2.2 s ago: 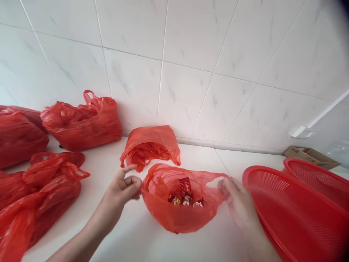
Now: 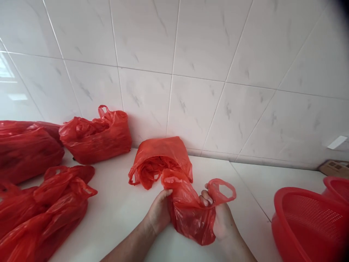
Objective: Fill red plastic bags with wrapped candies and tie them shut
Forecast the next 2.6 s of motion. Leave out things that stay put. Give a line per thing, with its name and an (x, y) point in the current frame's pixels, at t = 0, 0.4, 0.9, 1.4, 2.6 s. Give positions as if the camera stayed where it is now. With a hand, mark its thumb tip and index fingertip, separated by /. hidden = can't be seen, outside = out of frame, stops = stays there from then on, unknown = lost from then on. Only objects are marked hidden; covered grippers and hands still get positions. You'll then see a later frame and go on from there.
red plastic bag with candies: (192, 213) (189, 219) (192, 224) (193, 220) (195, 231)
left hand: (176, 189)/(180, 189) (180, 191)/(183, 197) (200, 214)/(196, 213) (179, 190)/(183, 200) (187, 193)/(199, 197)
right hand: (209, 186)/(208, 191) (201, 189)/(203, 207) (198, 195)/(194, 202) (209, 191)/(203, 195) (196, 197)/(192, 201)

